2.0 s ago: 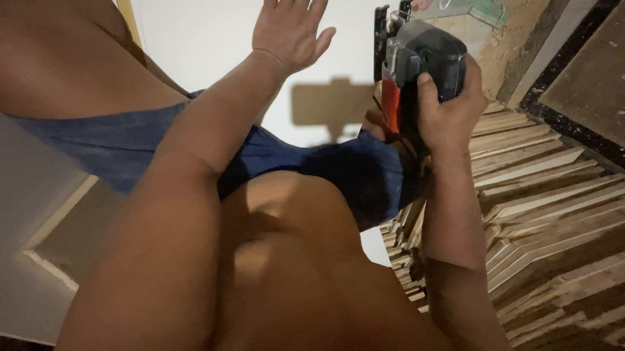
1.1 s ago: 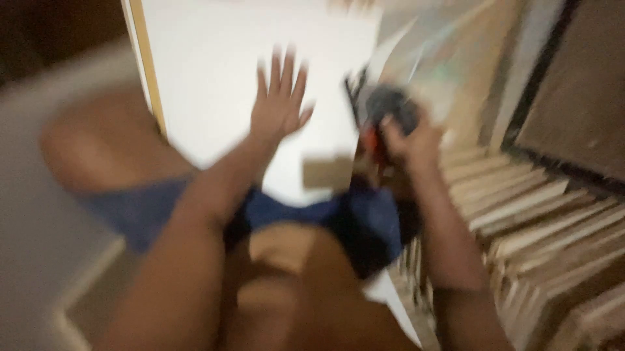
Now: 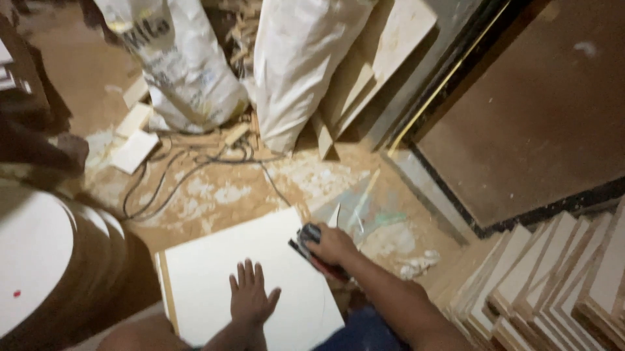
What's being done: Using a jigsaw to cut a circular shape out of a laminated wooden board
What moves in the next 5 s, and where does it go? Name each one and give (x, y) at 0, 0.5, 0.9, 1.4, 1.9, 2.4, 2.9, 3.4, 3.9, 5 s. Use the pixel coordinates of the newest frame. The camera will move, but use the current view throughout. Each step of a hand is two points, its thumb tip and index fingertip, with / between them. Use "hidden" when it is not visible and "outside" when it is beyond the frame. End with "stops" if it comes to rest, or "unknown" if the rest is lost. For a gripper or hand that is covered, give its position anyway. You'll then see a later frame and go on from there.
black and red jigsaw: (314, 248) (316, 250) (310, 240) (315, 243) (316, 241) (313, 239) (313, 238) (308, 233) (304, 231) (294, 223)
white laminated board: (249, 292) (251, 289) (242, 273) (246, 290) (251, 295) stops
right hand: (306, 242)/(314, 224) (310, 247)/(315, 230) (310, 246)/(317, 226) (315, 244)/(318, 223) (320, 243)/(323, 223) (319, 242)/(323, 222) (318, 241)/(323, 219) (314, 236)/(315, 217) (311, 232)/(309, 213) (300, 224)/(296, 207)

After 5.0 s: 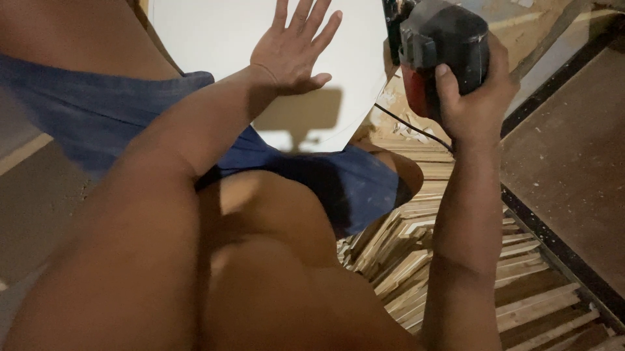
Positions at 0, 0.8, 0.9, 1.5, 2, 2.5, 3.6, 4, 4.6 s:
black and red jigsaw: (439, 51) (441, 39) (443, 39) (440, 28) (440, 21) (434, 13) outside outside outside
white laminated board: (275, 44) (277, 48) (278, 48) (277, 39) (281, 35) (285, 32) (289, 37) stops
right hand: (445, 67)/(476, 34) (448, 56)/(479, 17) (449, 54)/(480, 16) (445, 48)/(479, 4) (446, 39)/outside (437, 28)/outside (445, 6)/outside outside outside

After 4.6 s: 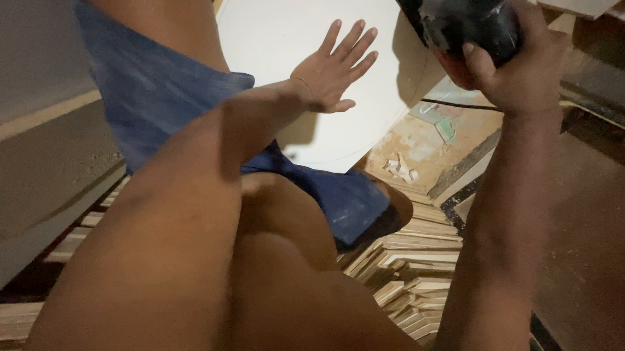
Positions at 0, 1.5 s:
black and red jigsaw: (465, 29) (434, 7)
white laminated board: (324, 60) (322, 37)
right hand: (473, 47)/(502, 9) (443, 2)/outside

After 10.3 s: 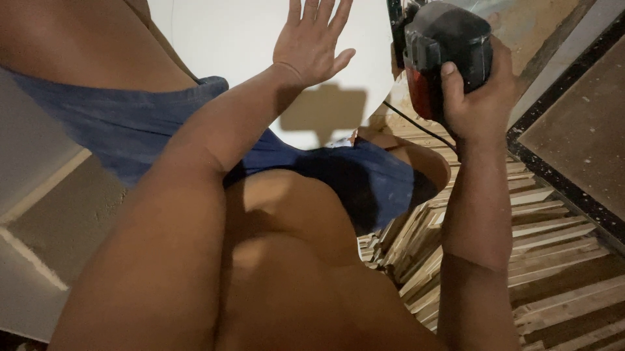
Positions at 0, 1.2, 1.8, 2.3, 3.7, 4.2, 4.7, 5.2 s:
black and red jigsaw: (443, 51) (444, 27) (448, 15) (448, 8) outside outside outside outside
right hand: (451, 66)/(481, 34) (453, 39)/(481, 6) (453, 29)/outside (455, 19)/outside outside outside outside outside

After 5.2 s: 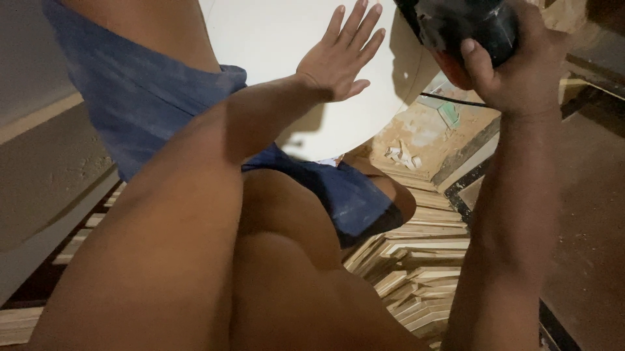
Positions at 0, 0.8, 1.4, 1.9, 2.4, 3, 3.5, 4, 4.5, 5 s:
black and red jigsaw: (462, 29) (457, 18) (461, 4) outside outside outside outside outside outside (484, 197)
white laminated board: (314, 55) (320, 52) (316, 53) (314, 58) (313, 57) (313, 41) (330, 30) (327, 25) (324, 24) (330, 35)
left hand: (368, 85)/(384, 29) (367, 85)/(382, 29) (370, 84)/(386, 29) (373, 85)/(387, 33) (374, 89)/(387, 42) (364, 120)/(377, 90) (355, 113)/(347, 97) (345, 78)/(336, 71) outside outside
right hand: (471, 41)/(497, 10) (461, 33)/outside (468, 25)/outside (469, 17)/outside (461, 14)/outside outside outside outside outside (472, 208)/(509, 202)

